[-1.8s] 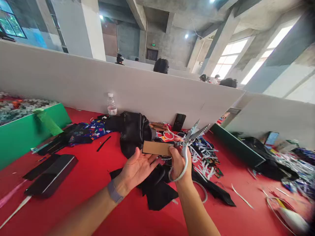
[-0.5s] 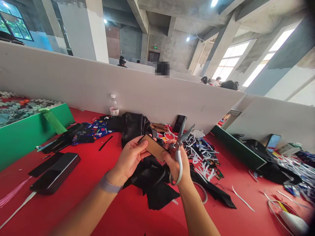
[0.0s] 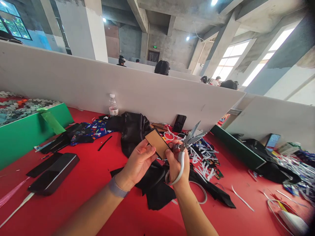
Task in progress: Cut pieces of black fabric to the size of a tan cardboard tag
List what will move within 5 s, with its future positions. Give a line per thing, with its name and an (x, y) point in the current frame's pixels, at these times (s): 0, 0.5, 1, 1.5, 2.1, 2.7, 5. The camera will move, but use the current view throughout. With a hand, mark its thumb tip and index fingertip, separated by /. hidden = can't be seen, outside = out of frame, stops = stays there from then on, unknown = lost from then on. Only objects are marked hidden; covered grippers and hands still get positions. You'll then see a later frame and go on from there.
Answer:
scissors with gray handles: (184, 146) (181, 146) (181, 146) (179, 148) (158, 151) (152, 153) (152, 155)
tan cardboard tag: (157, 144) (156, 143) (156, 143) (154, 143) (134, 131) stops
small black fabric rectangle: (157, 144) (156, 143) (155, 144) (153, 143) (134, 132) stops
left hand: (157, 147)/(158, 138) (162, 148)/(156, 136) (160, 147)/(159, 136) (162, 150)/(157, 138) (139, 135)/(136, 124) (138, 135)/(134, 124) (136, 135)/(134, 124)
right hand: (167, 150)/(172, 143) (165, 150)/(169, 144) (165, 150)/(169, 145) (162, 152)/(168, 146) (151, 159)/(153, 160) (152, 156)/(148, 165) (153, 156)/(147, 167)

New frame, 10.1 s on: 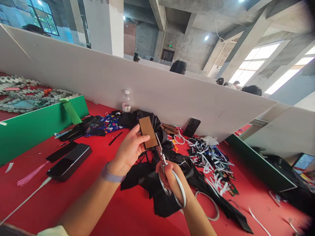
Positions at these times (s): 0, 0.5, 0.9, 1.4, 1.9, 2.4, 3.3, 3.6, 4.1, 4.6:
scissors with gray handles: (163, 159) (163, 159) (163, 159) (163, 159) (163, 159) (164, 159) (166, 155) (170, 157) (198, 164) hidden
tan cardboard tag: (148, 132) (148, 132) (148, 132) (149, 133) (149, 134) (149, 133) (155, 153) (157, 157) (185, 160) hidden
small black fabric rectangle: (148, 133) (148, 133) (148, 133) (149, 134) (150, 134) (149, 134) (152, 158) (148, 164) (118, 153) (119, 156)
large black fabric sheet with ragged edges: (158, 186) (158, 186) (158, 186) (158, 186) (158, 186) (158, 186) (158, 186) (158, 186) (158, 186) (160, 176)
left hand: (152, 136)/(151, 125) (152, 136)/(150, 125) (152, 136)/(150, 125) (153, 136)/(152, 125) (153, 137)/(152, 125) (153, 136)/(152, 126) (158, 159)/(156, 152) (148, 155)/(146, 156) (124, 152)/(122, 144) (153, 176)/(155, 178)
right hand: (167, 162)/(157, 174) (165, 165)/(156, 174) (169, 164)/(155, 172) (168, 164)/(155, 171) (167, 163)/(156, 172) (165, 165)/(157, 173) (155, 161)/(159, 155) (159, 162)/(161, 158) (187, 165)/(189, 162) unknown

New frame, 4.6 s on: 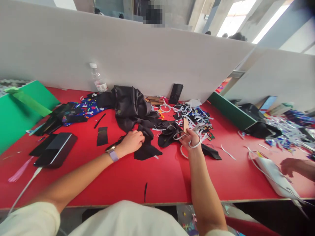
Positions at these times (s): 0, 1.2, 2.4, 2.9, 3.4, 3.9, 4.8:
scissors with gray handles: hidden hidden (181, 131) (188, 131) (190, 131) (189, 130) (191, 127)
tan cardboard tag: hidden hidden (170, 132) (178, 128) (180, 126) stops
large black fabric sheet with ragged edges: (148, 141) (157, 124) (147, 143) (140, 144) (144, 138) (144, 140) (139, 144)
left hand: (144, 143)/(146, 144) (148, 116)/(151, 117) (141, 152)/(141, 152) (137, 138)/(137, 135) (139, 129)/(140, 128) (137, 133)/(139, 130) (137, 141)/(134, 144)

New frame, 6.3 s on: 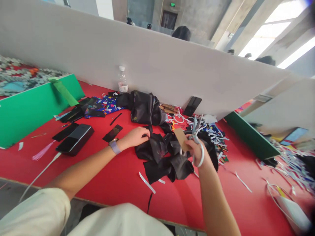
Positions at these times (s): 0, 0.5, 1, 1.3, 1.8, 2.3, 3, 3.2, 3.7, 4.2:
scissors with gray handles: hidden (203, 135) (174, 139) (164, 139) (184, 133) (181, 133) (163, 139) (172, 137) (176, 139) (189, 140)
tan cardboard tag: hidden (192, 137) (163, 147) (154, 147) (171, 135) (172, 138) (155, 150) (162, 142) (168, 142) (179, 139)
large black fabric sheet with ragged edges: (165, 156) (156, 145) (152, 147) (147, 145) (151, 140) (150, 142) (148, 146) (151, 147) (158, 148) (157, 150)
left hand: (148, 138)/(150, 139) (124, 124)/(127, 123) (137, 131)/(133, 131) (139, 126)/(136, 128) (133, 117)/(130, 115) (145, 161)/(149, 160) (135, 154)/(142, 140) (138, 159)/(141, 150) (154, 146)/(158, 131) (147, 150)/(149, 152)

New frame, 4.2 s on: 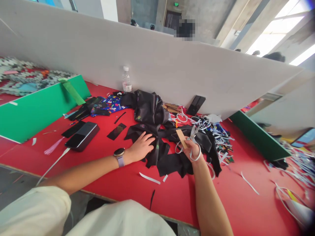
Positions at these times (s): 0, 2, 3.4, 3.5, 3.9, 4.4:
scissors with gray handles: (192, 139) (175, 142) (182, 140) (186, 138) (192, 141) (207, 143)
tan cardboard tag: (182, 138) (166, 147) (170, 142) (174, 138) (178, 146) (193, 137)
large black fabric sheet with ragged edges: (160, 148) (157, 162) (160, 156) (162, 155) (162, 153) (167, 156)
left hand: (150, 149)/(151, 150) (155, 131)/(157, 135) (153, 123)/(158, 127) (152, 122)/(156, 126) (139, 146)/(139, 141) (149, 137)/(151, 135)
right hand: (185, 140)/(185, 138) (169, 148)/(169, 144) (173, 144)/(173, 139) (178, 141)/(178, 136) (183, 147)/(185, 142) (191, 139)/(196, 137)

